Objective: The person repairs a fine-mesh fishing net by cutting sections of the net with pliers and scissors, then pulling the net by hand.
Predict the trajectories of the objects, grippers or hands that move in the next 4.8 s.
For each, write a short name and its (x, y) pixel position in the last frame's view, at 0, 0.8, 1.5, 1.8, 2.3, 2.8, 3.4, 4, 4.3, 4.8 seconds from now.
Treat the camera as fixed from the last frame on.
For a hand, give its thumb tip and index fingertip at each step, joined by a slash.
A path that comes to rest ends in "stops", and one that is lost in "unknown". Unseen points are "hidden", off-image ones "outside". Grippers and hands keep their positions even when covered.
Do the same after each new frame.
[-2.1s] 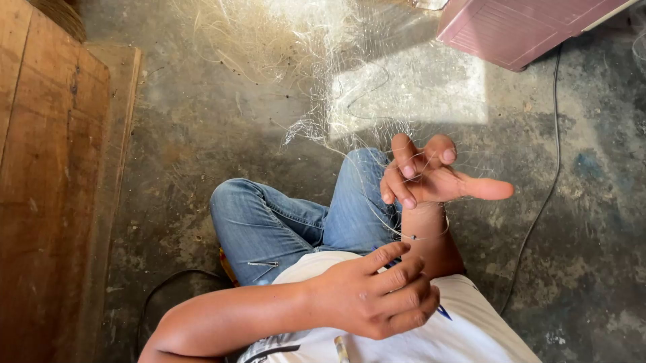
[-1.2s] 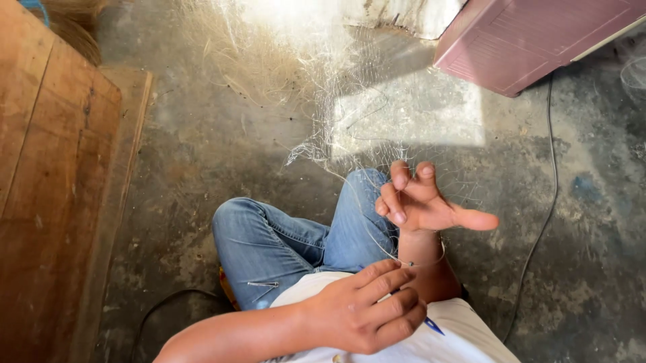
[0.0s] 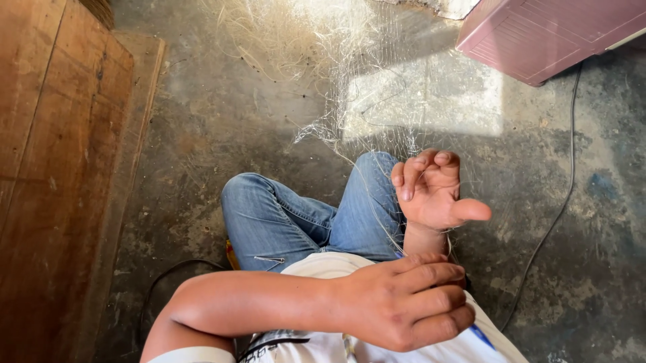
blue netting needle: (466, 323) (365, 160) (347, 252) (300, 311) (420, 316) (376, 153) (384, 168) (280, 323) (357, 270) (320, 186)
fine-mesh fishing net: (373, 101) (365, 104) (355, 101) (360, 106) (355, 107) (360, 99) (357, 97) (352, 108) (352, 108) (343, 96)
left hand: (460, 320)/(467, 312) (360, 162)/(356, 152) (343, 260)/(362, 239) (312, 326)/(310, 314) (406, 315)/(428, 304) (358, 158)/(368, 144) (382, 177)/(386, 156) (296, 319)/(290, 309) (340, 276)/(361, 273) (325, 199)/(325, 196)
right hand: (487, 212)/(439, 163) (442, 173)/(426, 178) (428, 183)/(403, 174) (460, 210)/(409, 178) (390, 193)/(409, 172) (438, 166)/(419, 168) (414, 167)/(394, 165) (462, 218)/(393, 159) (449, 202)/(379, 159) (431, 177)/(415, 130)

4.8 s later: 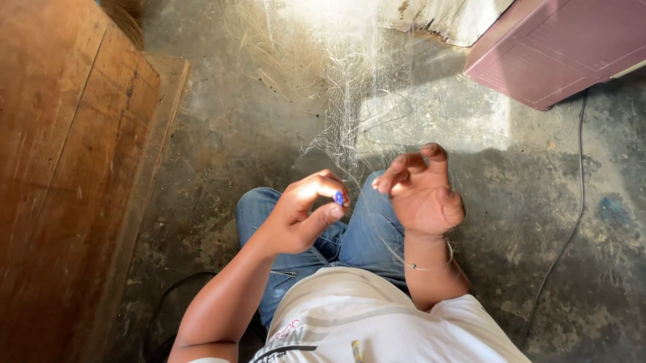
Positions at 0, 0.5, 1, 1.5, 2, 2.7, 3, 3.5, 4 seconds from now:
blue netting needle: (339, 199) (319, 223) (328, 214) (351, 223) (350, 223) (350, 225) (362, 289) (493, 330) (350, 194)
fine-mesh fishing net: (361, 116) (351, 124) (353, 130) (369, 127) (370, 131) (370, 129) (380, 122) (379, 120) (386, 120)
left hand: (344, 211)/(344, 208) (327, 233)/(329, 233) (332, 217)/(334, 214) (354, 223)/(356, 220) (351, 222)/(354, 219) (351, 226)/(355, 224) (370, 288)/(363, 271) (475, 306)/(472, 309) (318, 213)/(338, 190)
right hand: (444, 194)/(429, 149) (478, 133)/(495, 130) (515, 212)/(435, 160) (543, 231)/(502, 139) (535, 227)/(483, 140) (519, 236)/(471, 155) (510, 228)/(456, 171) (500, 241)/(441, 208) (512, 237)/(441, 215)

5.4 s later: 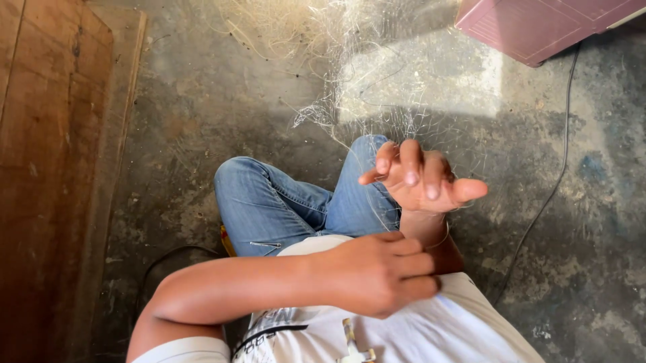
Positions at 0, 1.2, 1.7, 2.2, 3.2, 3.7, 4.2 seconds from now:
blue netting needle: hidden (409, 186) (451, 231) (388, 280) (433, 252) stops
left hand: (427, 285)/(428, 286) (394, 194)/(403, 176) (432, 219)/(443, 211) (375, 277)/(395, 272) (434, 257)/(447, 251) (426, 259)/(434, 252) (429, 258)/(437, 246)
right hand: (481, 188)/(432, 198) (483, 199)/(432, 164) (486, 197)/(427, 137) (493, 179)/(430, 126) (484, 185)/(421, 146) (475, 180)/(419, 145) (474, 181)/(441, 141)

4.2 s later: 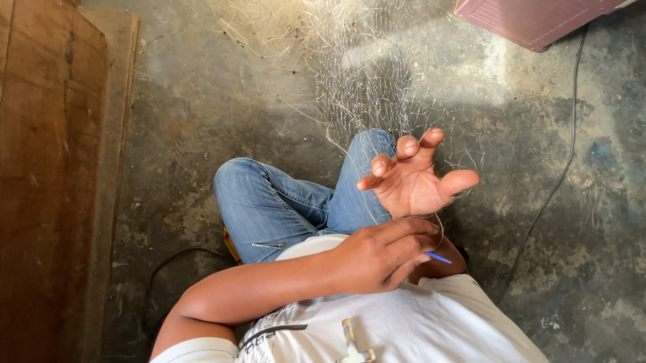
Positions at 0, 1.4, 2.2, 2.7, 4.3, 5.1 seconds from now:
blue netting needle: (428, 254) (429, 261) (422, 259) (496, 295) (389, 146) (206, 50)
fine-mesh fishing net: (369, 83) (372, 84) (373, 85) (369, 85) (356, 51) (360, 88)
left hand: (426, 258)/(435, 245) (420, 262)/(426, 254) (408, 260)/(408, 261) (473, 273)/(461, 281) (394, 156)/(400, 134) outside/(124, 24)
right hand: (473, 177)/(437, 137) (480, 187)/(419, 151) (481, 184)/(423, 147) (451, 175)/(396, 146) (437, 177)/(400, 159) (480, 189)/(401, 159)

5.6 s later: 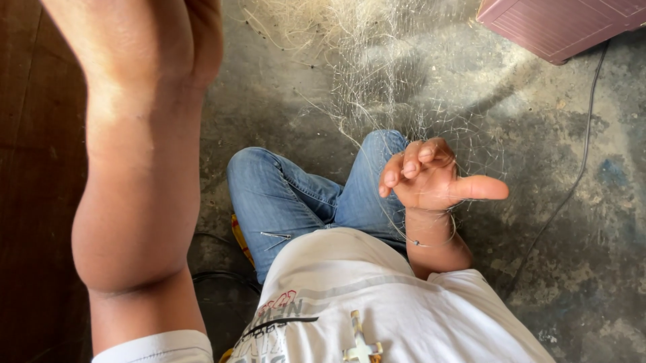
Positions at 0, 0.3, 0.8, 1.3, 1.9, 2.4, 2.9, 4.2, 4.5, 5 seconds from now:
blue netting needle: (253, 72) (252, 95) (251, 129) (370, 259) (400, 74) (365, 155) (378, 146) (371, 153) (376, 153) (367, 149)
fine-mesh fishing net: (388, 83) (388, 82) (387, 85) (390, 86) (415, 94) (387, 82) stops
right hand: (501, 199)/(424, 160) (501, 197)/(424, 159) (499, 196)/(420, 166) (485, 208)/(421, 170) (473, 213)/(424, 170) (471, 212)/(420, 166) (468, 210)/(412, 173) (471, 195)/(405, 178) (470, 192)/(400, 176) (468, 185)/(402, 175)

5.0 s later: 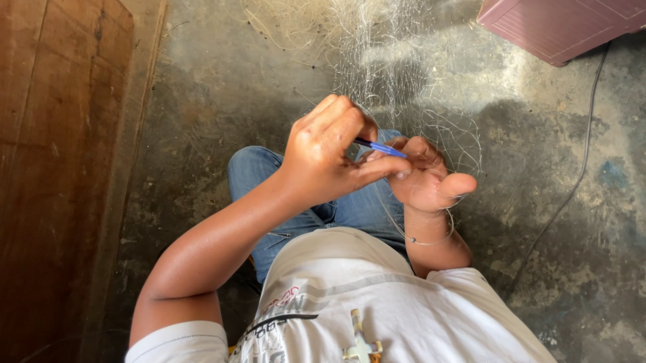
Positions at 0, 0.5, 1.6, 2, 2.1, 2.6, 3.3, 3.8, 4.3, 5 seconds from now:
blue netting needle: (371, 145) (370, 147) (371, 145) (386, 148) (386, 147) (374, 142) (332, 135) hidden hidden (372, 146)
left hand: (411, 168)/(365, 143) (387, 156)/(370, 148) (415, 169)/(362, 145) (421, 171)/(376, 143) (421, 164)/(375, 143) (396, 166)/(369, 140) (338, 135)/(337, 136) unknown
right hand: (471, 183)/(405, 172) (472, 181)/(406, 174) (470, 179)/(409, 175) (465, 179)/(404, 169) (464, 179)/(404, 158) (464, 173)/(408, 169) (473, 169)/(403, 144) (413, 188)/(381, 130) (380, 156)/(379, 146) (423, 159)/(409, 156)

